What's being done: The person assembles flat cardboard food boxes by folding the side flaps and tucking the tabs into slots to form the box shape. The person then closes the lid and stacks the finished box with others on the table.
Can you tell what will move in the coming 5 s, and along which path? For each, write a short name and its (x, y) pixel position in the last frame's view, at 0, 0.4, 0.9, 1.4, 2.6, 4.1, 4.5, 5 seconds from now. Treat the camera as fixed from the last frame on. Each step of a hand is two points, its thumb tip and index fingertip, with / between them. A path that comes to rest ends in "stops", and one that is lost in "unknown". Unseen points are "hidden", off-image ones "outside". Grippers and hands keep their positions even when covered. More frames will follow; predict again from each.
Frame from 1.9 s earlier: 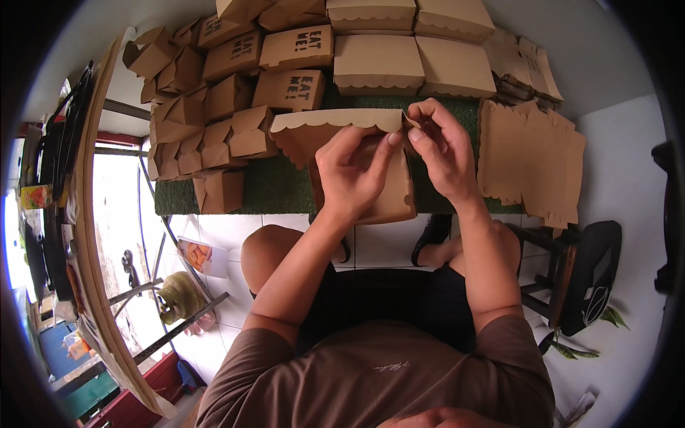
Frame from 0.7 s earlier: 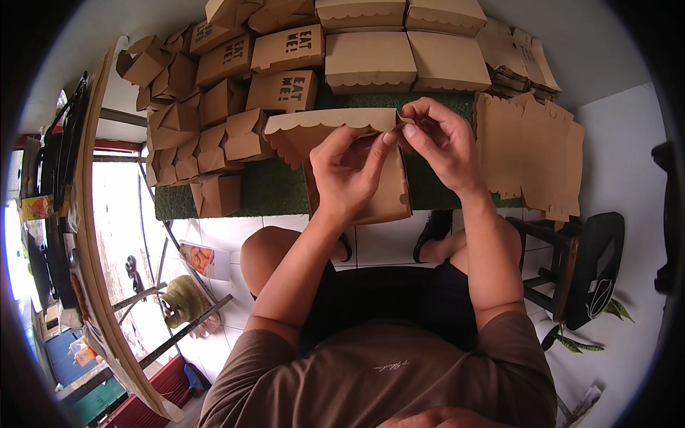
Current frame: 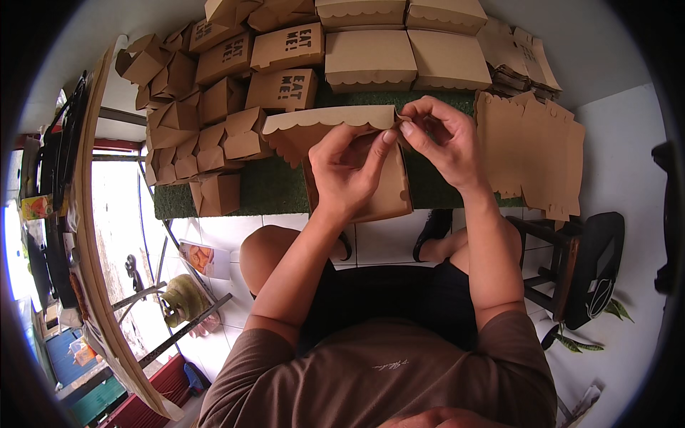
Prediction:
left hand: (389, 134)/(381, 124) (385, 130)/(380, 114) (385, 130)/(381, 112) (384, 131)/(377, 122) (385, 131)/(379, 120) (379, 125)/(369, 113) (383, 129)/(372, 118) (387, 132)/(380, 125)

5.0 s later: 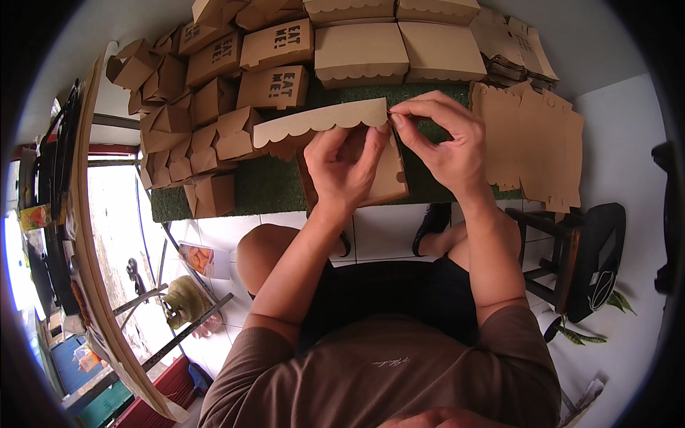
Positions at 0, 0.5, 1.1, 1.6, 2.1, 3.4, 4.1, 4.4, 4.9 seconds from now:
brown cardboard food box with scalloped lid: (337, 149) (334, 147) (337, 146) (337, 147) (332, 147) (334, 147) (321, 169) (319, 176) (317, 175)
left hand: (379, 126)/(371, 119) (376, 123)/(365, 111) (379, 126)/(368, 114) (375, 128)/(364, 123) (373, 126)/(363, 116) (368, 128)/(359, 114) (371, 146)/(364, 133) (372, 157)/(362, 145) (383, 153)/(365, 145)
right hand: (397, 119)/(395, 108) (391, 122)/(390, 111) (395, 119)/(394, 110) (389, 122)/(391, 110) (385, 123)/(388, 111) (387, 126)/(391, 116) (378, 141)/(386, 133) (382, 148)/(385, 141) (401, 154)/(385, 140)

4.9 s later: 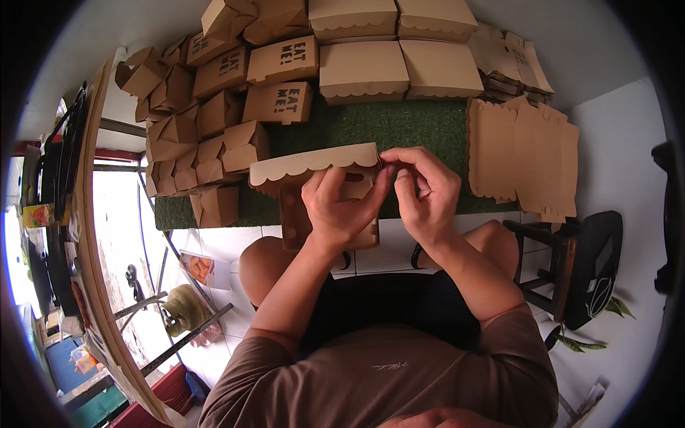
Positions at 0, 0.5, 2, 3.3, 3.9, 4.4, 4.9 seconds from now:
brown cardboard food box with scalloped lid: (321, 189) (321, 189) (345, 164) (367, 162) stops
left hand: (383, 168)/(367, 161) (380, 167)/(365, 176) (306, 127)/(282, 96) (321, 124)/(313, 105) (311, 113)/(310, 118) (313, 109)/(306, 108) (320, 145)/(315, 128)
right hand: (401, 169)/(386, 157) (399, 160)/(383, 145) (407, 128)/(395, 109) (414, 105)/(422, 87) (413, 101)/(416, 93) (407, 101)/(410, 93) (404, 135)/(401, 127)

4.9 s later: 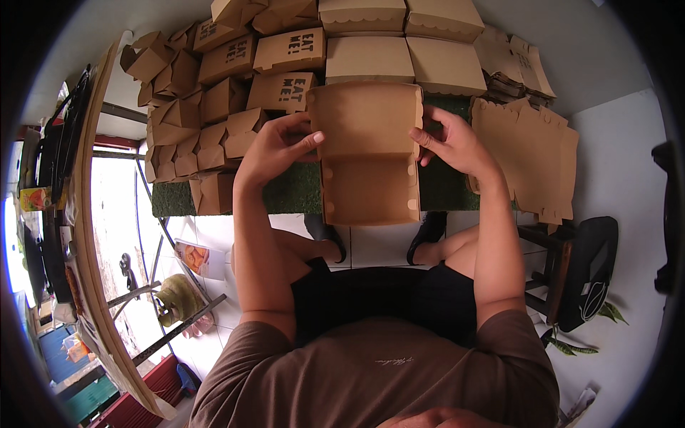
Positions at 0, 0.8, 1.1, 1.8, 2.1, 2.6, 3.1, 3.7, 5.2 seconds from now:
brown cardboard food box with scalloped lid: (368, 153) (370, 139) (370, 135) (372, 134) (374, 134) (374, 144) (374, 145) (375, 153) (391, 137)
left hand: (324, 135)/(319, 119) (327, 163)/(321, 143) (340, 161)/(332, 148) (340, 150)/(321, 132) (329, 118)/(317, 95) (326, 140)/(319, 108) (323, 140)/(319, 114) (322, 146)/(325, 119) (348, 137)/(350, 105)
right hand: (407, 129)/(404, 121) (403, 152)/(410, 154) (399, 143)/(410, 150) (405, 146)/(425, 149) (416, 115)/(424, 95) (419, 131)/(421, 107) (421, 133)/(421, 115) (423, 139)/(419, 117) (427, 117)/(435, 101)

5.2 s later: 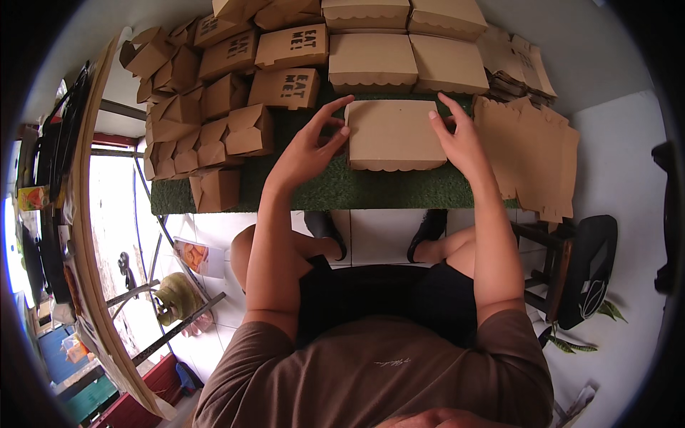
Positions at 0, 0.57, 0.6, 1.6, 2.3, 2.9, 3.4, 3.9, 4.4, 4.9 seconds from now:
brown cardboard food box with scalloped lid: (394, 134) (391, 135) (390, 134) (387, 132) (388, 133) (398, 134) (397, 133) (395, 134) (392, 133) (390, 149)
left hand: (351, 133)/(353, 101) (346, 174)/(365, 121) (346, 173)/(364, 121) (349, 167)/(360, 109) (361, 176)/(366, 110) (380, 169)/(396, 119) (380, 173)/(394, 121) (382, 147)/(374, 105) (358, 133)/(346, 111) (359, 156)/(336, 128)
right hand: (430, 114)/(437, 99) (394, 159)/(392, 105) (391, 169)/(384, 112) (398, 172)/(375, 128) (404, 172)/(375, 128) (439, 173)/(431, 95) (410, 168)/(418, 100) (385, 151)/(386, 109) (421, 129)/(446, 110) (424, 144)/(439, 130)

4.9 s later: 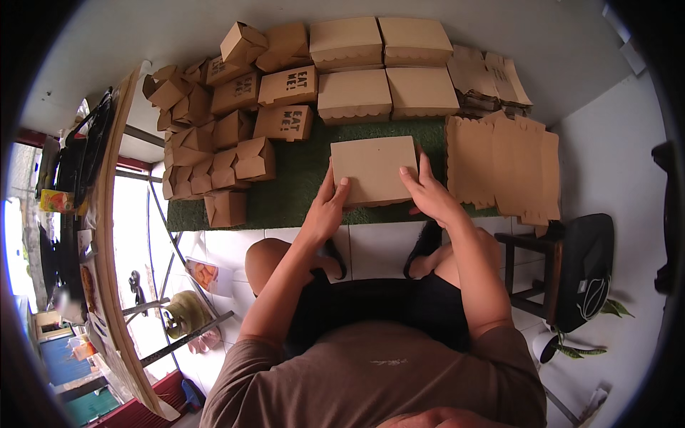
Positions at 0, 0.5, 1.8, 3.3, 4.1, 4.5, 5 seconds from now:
brown cardboard food box with scalloped lid: (374, 171) (368, 119) (357, 78) (356, 79) (352, 80) stops
left hand: (346, 178)/(328, 156) (337, 130)/(317, 93) (325, 124)/(317, 84) (330, 125)/(315, 95) (337, 119)/(319, 84) (336, 119)/(318, 86) (338, 119)/(343, 84)
right hand: (401, 164)/(419, 151) (406, 124)/(430, 105) (370, 100)/(377, 65) (370, 99)/(375, 66) (367, 105)/(364, 73) (368, 103)/(365, 78) (363, 109)/(357, 80)

